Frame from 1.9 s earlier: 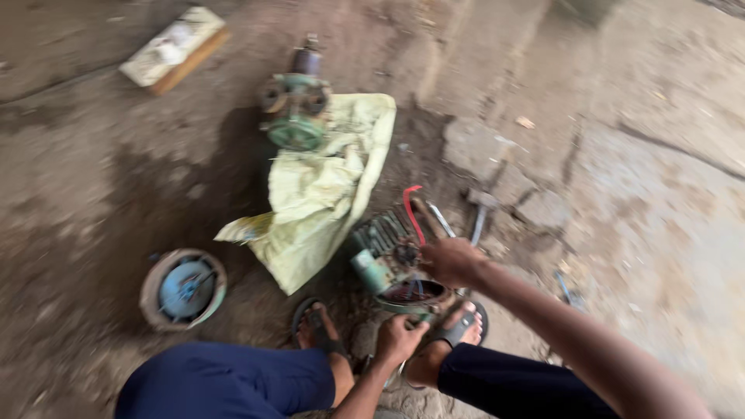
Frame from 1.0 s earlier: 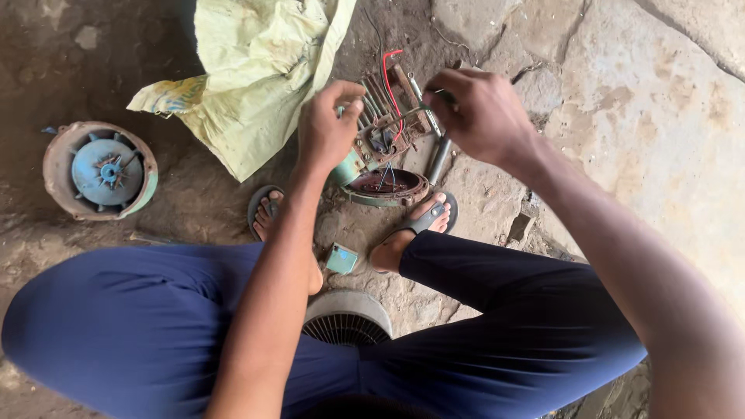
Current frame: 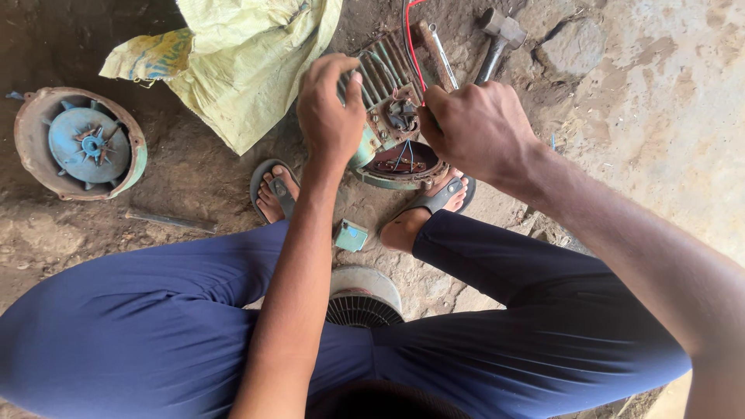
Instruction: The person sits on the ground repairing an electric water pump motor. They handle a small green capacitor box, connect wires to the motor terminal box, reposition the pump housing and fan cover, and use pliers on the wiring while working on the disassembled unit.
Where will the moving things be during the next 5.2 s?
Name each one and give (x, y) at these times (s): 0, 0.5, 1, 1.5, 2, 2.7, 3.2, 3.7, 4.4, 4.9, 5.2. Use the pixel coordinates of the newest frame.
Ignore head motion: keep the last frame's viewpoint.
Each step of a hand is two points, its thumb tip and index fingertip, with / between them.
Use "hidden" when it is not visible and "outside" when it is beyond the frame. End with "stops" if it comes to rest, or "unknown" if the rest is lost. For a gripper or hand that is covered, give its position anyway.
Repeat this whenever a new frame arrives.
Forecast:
green-handled screwdriver: (431, 115) (434, 117) (421, 111) (422, 111) (414, 109) (430, 108) (438, 107) (421, 107) (445, 85) (441, 98) (446, 94)
green ribbed motor housing: (389, 109) (388, 110) (386, 111) (388, 110) (371, 104) (381, 112) (376, 114) stops
left hand: (356, 80)/(352, 67) (353, 84)/(338, 63) (357, 84)/(338, 62) (362, 79)/(337, 57) (415, 117)/(411, 101) (424, 116)/(421, 99) (430, 114)/(425, 101) (411, 118)/(420, 93) (451, 99)/(430, 89) (442, 98)/(443, 91) (453, 99)/(438, 91)
right hand: (428, 108)/(448, 124) (435, 109)/(450, 124) (430, 112)/(448, 126) (446, 109)/(432, 115) (425, 124)/(418, 100) (439, 118)/(440, 107) (446, 103)/(462, 96) (469, 97)/(429, 96) (459, 85)/(457, 70) (454, 99)/(449, 91) (466, 83)/(472, 72)

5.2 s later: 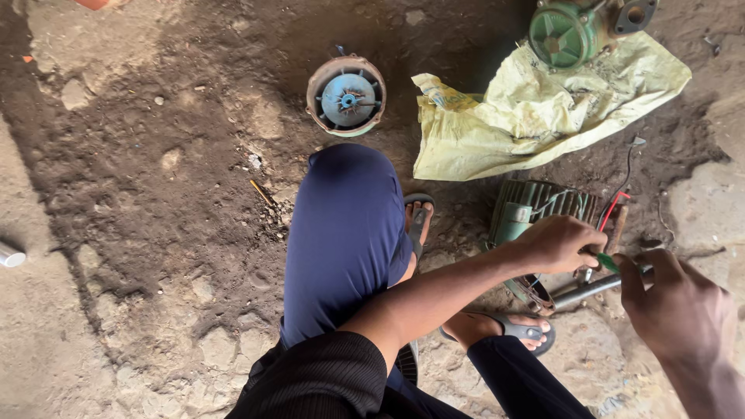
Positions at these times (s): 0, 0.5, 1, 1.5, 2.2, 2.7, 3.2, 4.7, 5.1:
green-handled screwdriver: (604, 260) (609, 262) (611, 258) (605, 263) (603, 253) (602, 249) (590, 252) (596, 257) (597, 261)
left hand: (598, 269)/(591, 255) (585, 263)/(586, 260) (582, 262)/(593, 255) (579, 266)/(580, 259) (566, 246)/(580, 237) (571, 247)/(584, 242) (553, 233)/(563, 227) unknown
right hand: (629, 264)/(637, 262) (617, 265)/(626, 252) (625, 270)/(613, 263) (623, 270)/(623, 262) (619, 259)/(616, 243) (589, 256)/(614, 252) (607, 270)/(599, 243) (599, 258)/(598, 259) (602, 262)/(601, 265)

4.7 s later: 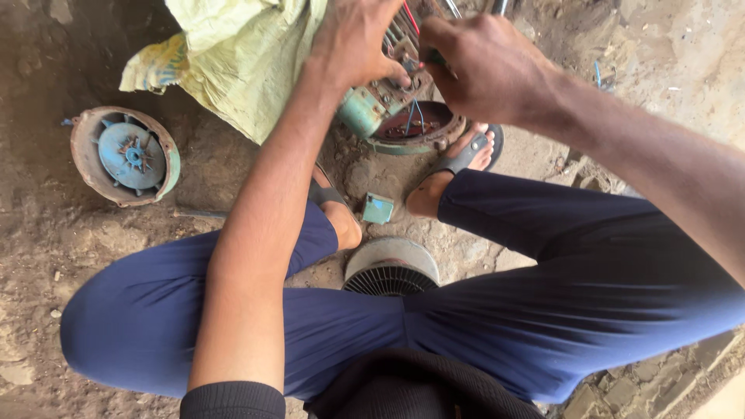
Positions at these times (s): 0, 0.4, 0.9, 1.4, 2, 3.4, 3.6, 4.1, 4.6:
green-handled screwdriver: (431, 58) (433, 63) (451, 53) (469, 30) (467, 35) (508, 27) (506, 31) (519, 34) (516, 48)
right hand: (433, 57)/(435, 58) (437, 60)/(440, 61) (446, 54)/(446, 51) (465, 45)/(468, 37) (462, 50)/(463, 40) (502, 36)/(500, 27) (496, 38)/(495, 28) (513, 38)/(506, 35) (511, 55)/(504, 44)

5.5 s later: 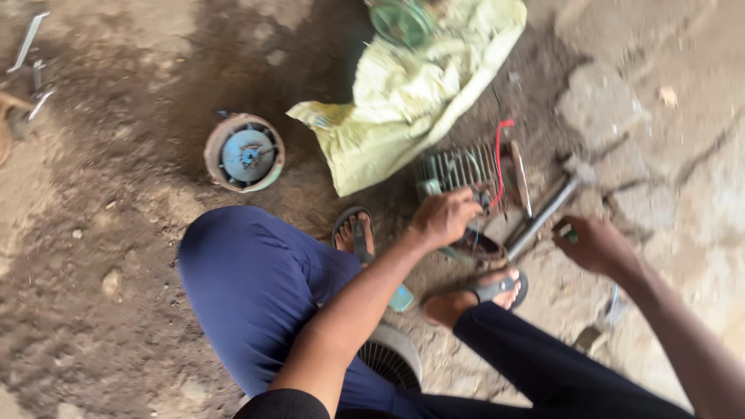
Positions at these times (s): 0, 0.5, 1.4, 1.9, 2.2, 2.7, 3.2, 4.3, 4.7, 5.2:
green-handled screwdriver: (566, 234) (563, 233) (560, 225) (616, 186) (606, 149) (562, 41) hidden hidden hidden hidden
left hand: (471, 213)/(479, 212) (471, 210)/(474, 210) (473, 207)/(478, 204) (497, 159)/(492, 154) unknown
right hand: (551, 237)/(552, 227) (550, 235)/(551, 228) (552, 227)/(547, 216) (600, 185)/(605, 179) (580, 121)/(596, 124) (547, 24)/(556, 27) (464, 218)/(469, 222) outside outside unknown

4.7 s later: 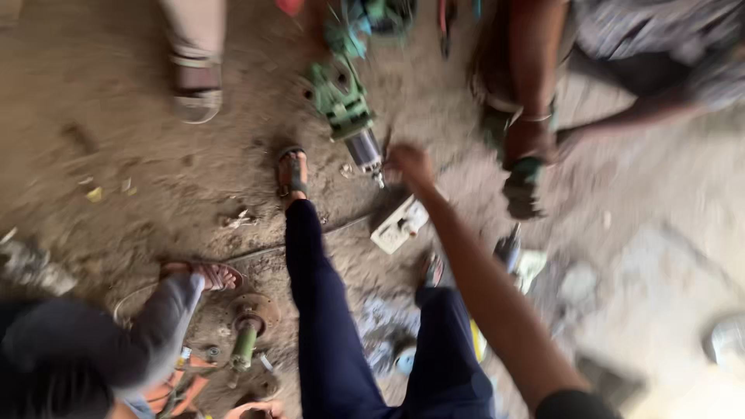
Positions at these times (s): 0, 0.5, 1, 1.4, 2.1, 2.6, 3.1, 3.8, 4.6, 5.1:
green-handled screwdriver: hidden hidden hidden hidden (408, 245) (489, 351) (520, 366) outside outside outside
red-handled pliers: (445, 26) (427, 80) (409, 139) (395, 185) outside outside outside outside outside outside
left hand: (242, 382)/(249, 393) (293, 212)/(294, 223) (291, 213)/(291, 224) (230, 218)/(224, 229) (415, 289)/(393, 279) (509, 391)/(488, 375) (539, 396)/(519, 398) outside outside outside

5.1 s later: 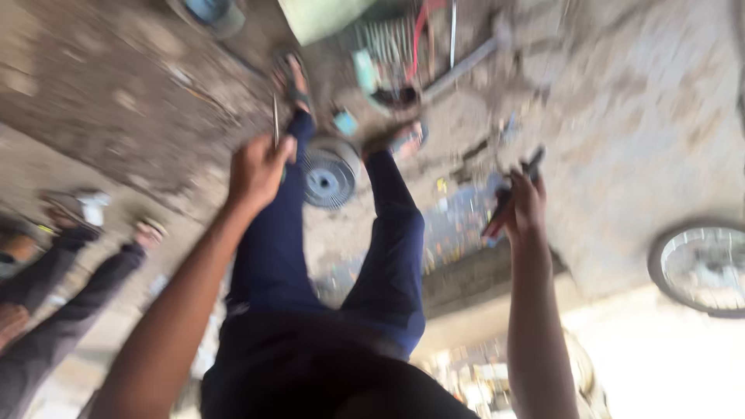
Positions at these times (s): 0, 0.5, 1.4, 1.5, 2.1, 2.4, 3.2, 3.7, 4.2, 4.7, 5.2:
green-handled screwdriver: (277, 134) (301, 106) (331, 71) stops
red-handled pliers: (514, 193) (460, 118) (452, 121) (454, 117) (431, 120) stops
small green capacitor box: (345, 121) (345, 121) (345, 121) (345, 121) (345, 121) (345, 121) (345, 121) (344, 123) (343, 126) (335, 82) (329, 68)
blue motor fan: (207, 7) (207, 7) (207, 7) (207, 7) (207, 7) outside outside outside outside outside outside
right hand: (514, 170)/(519, 159) (454, 125)/(473, 118) (456, 120)/(470, 116) (453, 119)/(467, 117) (433, 116)/(453, 113) (440, 116)/(456, 115) (380, 154)/(392, 159) (341, 119)/(350, 111) (339, 138)/(349, 112) (329, 88)/(342, 73) (336, 62)/(332, 55)

